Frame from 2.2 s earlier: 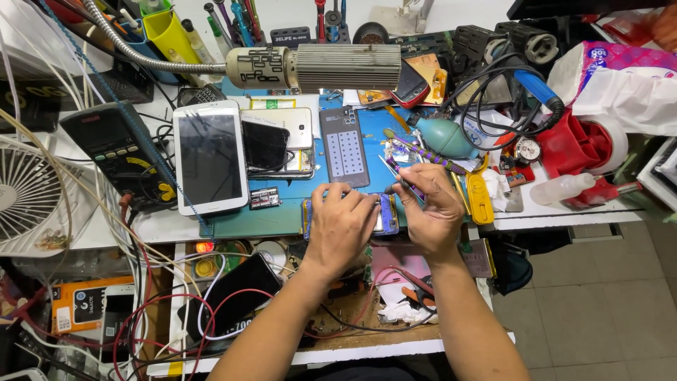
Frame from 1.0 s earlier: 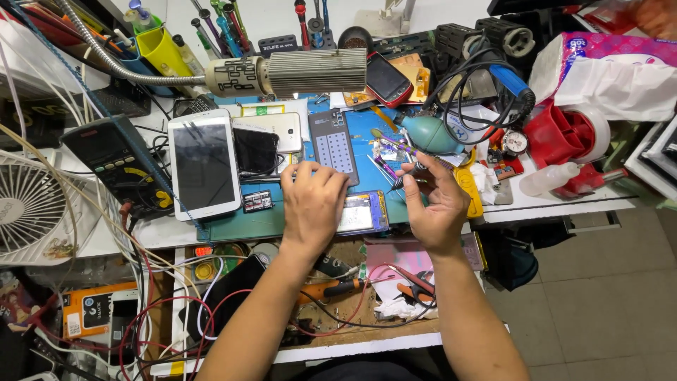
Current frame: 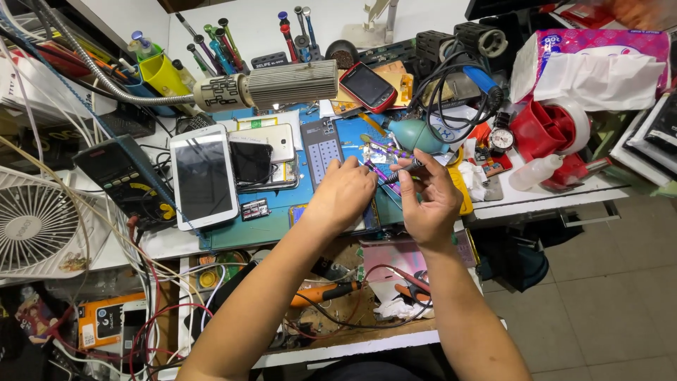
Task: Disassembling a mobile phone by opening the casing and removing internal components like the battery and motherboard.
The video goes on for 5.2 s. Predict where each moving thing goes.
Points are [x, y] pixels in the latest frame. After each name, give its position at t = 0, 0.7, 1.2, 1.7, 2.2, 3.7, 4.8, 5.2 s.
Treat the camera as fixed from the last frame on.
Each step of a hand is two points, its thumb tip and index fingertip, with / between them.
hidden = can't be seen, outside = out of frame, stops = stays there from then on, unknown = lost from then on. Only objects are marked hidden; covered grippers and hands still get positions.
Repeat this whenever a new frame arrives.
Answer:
dark ribbed precision screwdriver: [410, 166] [400, 173] [394, 175] [398, 176] [397, 173] [410, 167] [392, 180] [396, 181]
left hand: [368, 185]/[368, 187] [363, 203]/[363, 202] [364, 204]/[365, 199] [364, 203]/[365, 198] [364, 204]/[366, 199] [372, 196]/[364, 193] [361, 206]/[358, 198] [346, 183]/[345, 184]
right hand: [403, 175]/[416, 152] [390, 178]/[397, 156] [384, 177]/[391, 160] [382, 177]/[390, 163] [381, 176]/[391, 159] [413, 167]/[426, 149] [394, 176]/[400, 159] [397, 175]/[403, 161]

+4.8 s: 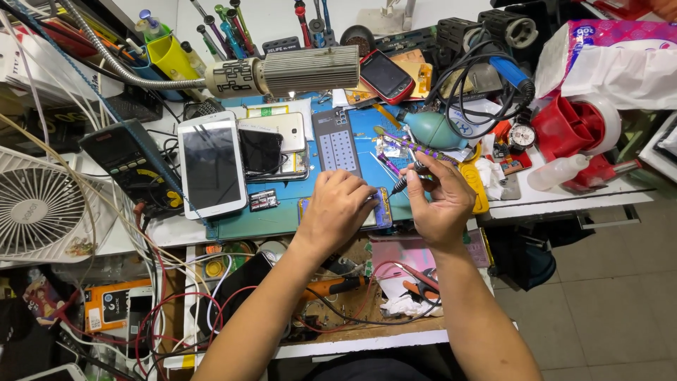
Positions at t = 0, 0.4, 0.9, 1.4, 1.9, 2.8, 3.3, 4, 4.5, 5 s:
dark ribbed precision screwdriver: [410, 176] [415, 178] [406, 180] [393, 188] [395, 195] [394, 189] [382, 200] [382, 205] [389, 202] [385, 198]
left hand: [375, 201]/[372, 193] [360, 177]/[359, 178] [362, 195]/[364, 189] [380, 224]/[377, 208] stops
right hand: [412, 172]/[419, 155] [415, 172]/[422, 157] [405, 177]/[409, 160] [392, 188]/[390, 172] [392, 195]/[389, 184] [390, 192]/[390, 172] [381, 207]/[365, 188] [374, 212]/[374, 201] [380, 205]/[382, 193] [383, 198]/[372, 186]

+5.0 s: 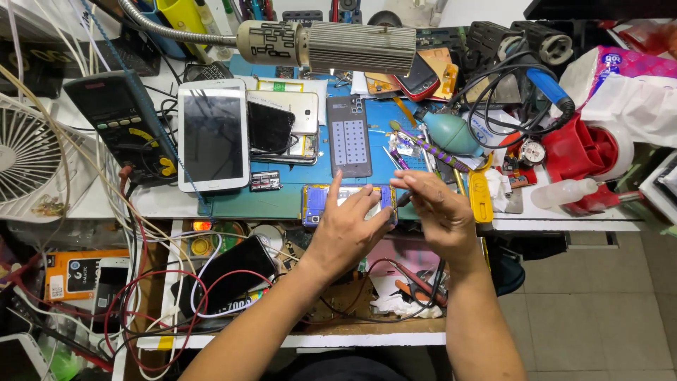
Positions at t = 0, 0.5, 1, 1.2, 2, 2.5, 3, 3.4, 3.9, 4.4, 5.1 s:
dark ribbed precision screwdriver: [407, 197] [418, 196] [418, 193] [418, 194] [420, 192] [420, 194] [418, 195] [408, 194] [413, 189] [418, 188] [426, 188]
left hand: [394, 224]/[389, 210] [391, 217]/[389, 210] [394, 224]/[394, 215] [390, 226]/[397, 220] [393, 223]/[390, 220] [390, 226]/[399, 222] [390, 225]/[400, 224] [389, 225]/[397, 222] [389, 226]/[398, 222] [395, 222]/[390, 211] [396, 210]/[393, 200]
right hand: [404, 196]/[397, 183] [411, 199]/[414, 188] [411, 195]/[411, 178] [405, 198]/[408, 181] [410, 195]/[412, 178] [410, 196]/[412, 180] [405, 199]/[410, 182] [404, 195]/[398, 180] [410, 194]/[414, 170] [409, 193]/[412, 171] [420, 190]/[426, 168]

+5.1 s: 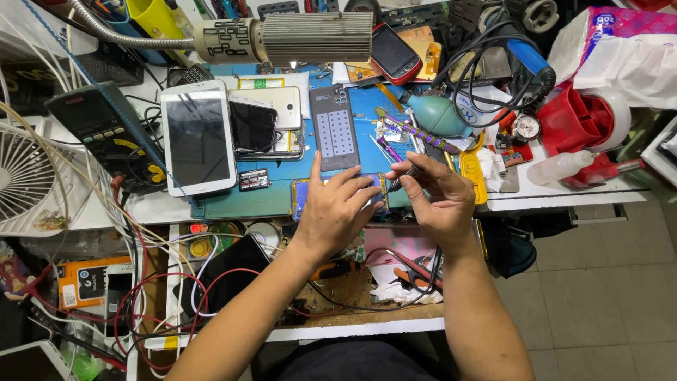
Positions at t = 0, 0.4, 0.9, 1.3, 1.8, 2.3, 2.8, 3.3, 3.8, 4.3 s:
dark ribbed precision screwdriver: [407, 175] [406, 176] [428, 166] [429, 166] [394, 190] [381, 194] [377, 210] [381, 202] [382, 207] [380, 201]
left hand: [382, 199]/[378, 189] [381, 201]/[377, 192] [358, 162]/[353, 164] [346, 146]/[344, 143] [353, 225]/[345, 194] [358, 208]/[366, 201] [365, 212]/[370, 208] [365, 215]/[372, 206] [362, 212]/[371, 207] [366, 209]/[365, 207]
right hand: [401, 178]/[406, 155] [400, 179]/[404, 156] [432, 166]/[449, 141] [432, 166]/[451, 141] [390, 188]/[396, 165] [370, 196]/[373, 177] [371, 210]/[356, 205] [376, 208]/[373, 198] [368, 216]/[371, 204] [377, 200]/[372, 187]

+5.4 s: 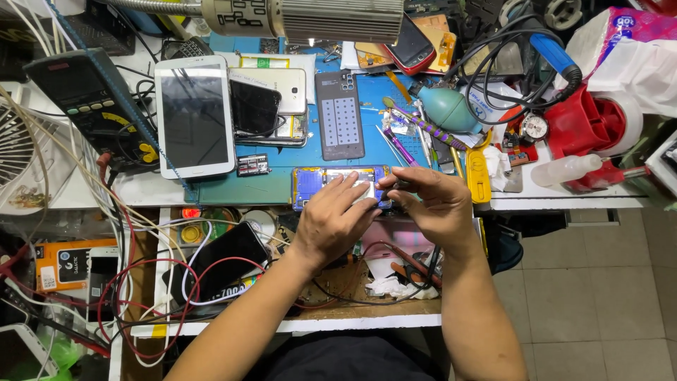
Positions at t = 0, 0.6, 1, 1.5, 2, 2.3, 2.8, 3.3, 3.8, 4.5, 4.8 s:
dark ribbed precision screwdriver: [400, 185] [420, 173] [412, 179] [404, 181] [407, 204] [412, 198] [408, 198] [401, 202] [403, 205] [414, 204] [417, 202]
left hand: [379, 206]/[375, 201] [374, 195]/[373, 196] [361, 156]/[360, 148] [375, 206]/[379, 195] [372, 198]/[380, 191] [370, 200]/[377, 193] [370, 203]/[381, 192] [371, 203]/[381, 193] [366, 200]/[373, 195] [377, 208]/[372, 197] [378, 208]/[371, 197]
right hand: [385, 197]/[390, 170] [413, 180]/[433, 149] [395, 188]/[402, 162] [392, 187]/[394, 167] [391, 199]/[412, 192] [393, 196]/[405, 195] [392, 191]/[410, 195] [385, 204]/[397, 197] [379, 208]/[409, 198] [399, 203]/[415, 202] [404, 205]/[418, 202]

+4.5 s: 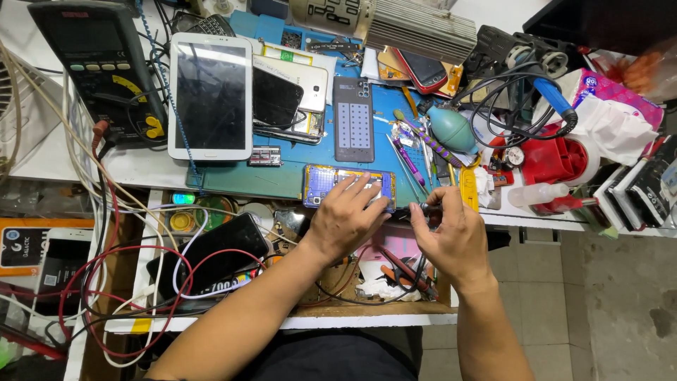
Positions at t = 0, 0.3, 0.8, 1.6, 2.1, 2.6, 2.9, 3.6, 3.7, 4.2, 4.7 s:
blue smartphone with back cover removed: [349, 188] [349, 188] [355, 189] [353, 191] [379, 232] [386, 238] [382, 234] stops
dark ribbed precision screwdriver: [429, 210] [434, 208] [478, 214] [477, 212] [514, 237] [450, 212] [432, 198] [424, 187] [424, 188] [418, 184] [410, 184]
left hand: [388, 211]/[386, 200] [391, 210]/[387, 199] [381, 177]/[382, 174] [369, 207]/[353, 214] [383, 252]/[380, 230] [380, 248]/[372, 236] [378, 245]/[371, 233] [377, 242]/[372, 230] [378, 241]/[372, 229] [387, 235]/[375, 228] [382, 237]/[369, 224]
right hand: [415, 207]/[430, 207] [420, 210]/[434, 208] [457, 203]/[476, 213] [465, 215]/[500, 195] [501, 235]/[541, 227] [443, 216]/[455, 205] [421, 200]/[426, 193] [416, 195]/[418, 184] [414, 191]/[417, 182] [393, 179]/[412, 184] [407, 198]/[411, 183]

